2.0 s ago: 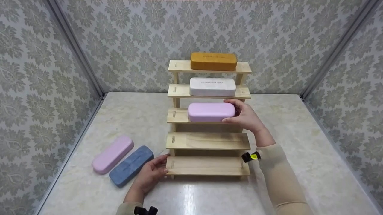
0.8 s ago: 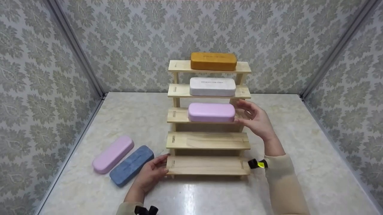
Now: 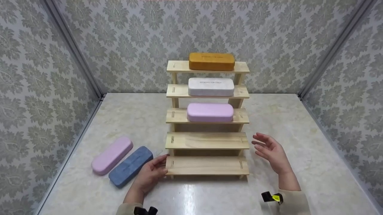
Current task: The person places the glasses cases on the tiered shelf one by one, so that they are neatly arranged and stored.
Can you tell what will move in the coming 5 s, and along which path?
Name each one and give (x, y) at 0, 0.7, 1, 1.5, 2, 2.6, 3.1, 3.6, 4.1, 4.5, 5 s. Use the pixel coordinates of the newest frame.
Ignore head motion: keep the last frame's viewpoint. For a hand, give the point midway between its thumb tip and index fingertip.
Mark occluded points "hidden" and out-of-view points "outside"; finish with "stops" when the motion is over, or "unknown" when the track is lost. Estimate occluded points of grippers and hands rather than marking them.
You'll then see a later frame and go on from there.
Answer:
blue glasses case: (131, 166) (131, 166) (131, 166) (131, 166) (131, 166) (131, 166) (131, 166) (131, 166) (131, 165) (130, 164) (127, 158)
right hand: (251, 138) (240, 157) (238, 161) stops

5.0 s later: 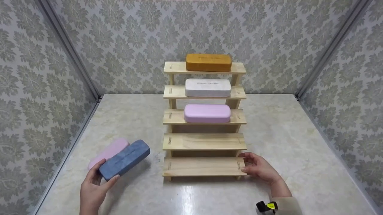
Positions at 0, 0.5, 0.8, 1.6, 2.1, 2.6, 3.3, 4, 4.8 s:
blue glasses case: (124, 160) (141, 150) (166, 145) (205, 139) stops
left hand: (110, 165) (124, 155) (149, 150) (188, 138) (191, 136) (191, 137) (190, 137) (184, 136) (165, 138)

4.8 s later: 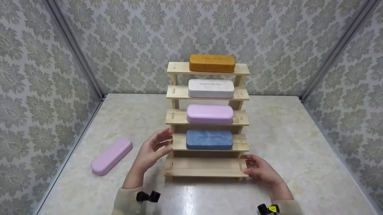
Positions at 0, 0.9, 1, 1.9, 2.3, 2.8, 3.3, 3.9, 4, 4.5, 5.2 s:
pink glasses case: (112, 156) (112, 156) (112, 156) (112, 156) (112, 154) (111, 154) (112, 152) (115, 147) (117, 146) (135, 146) (174, 155)
left hand: (167, 138) (118, 141) (112, 141) (94, 154) (98, 160) (98, 160) (99, 158) (101, 154) (102, 152) (117, 151) (155, 156)

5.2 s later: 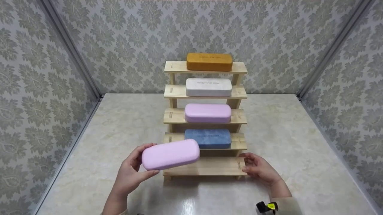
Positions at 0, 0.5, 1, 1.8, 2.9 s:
pink glasses case: (171, 155) (197, 162) (208, 165) stops
left hand: (153, 156) (180, 161) (192, 163) (192, 162) (187, 162)

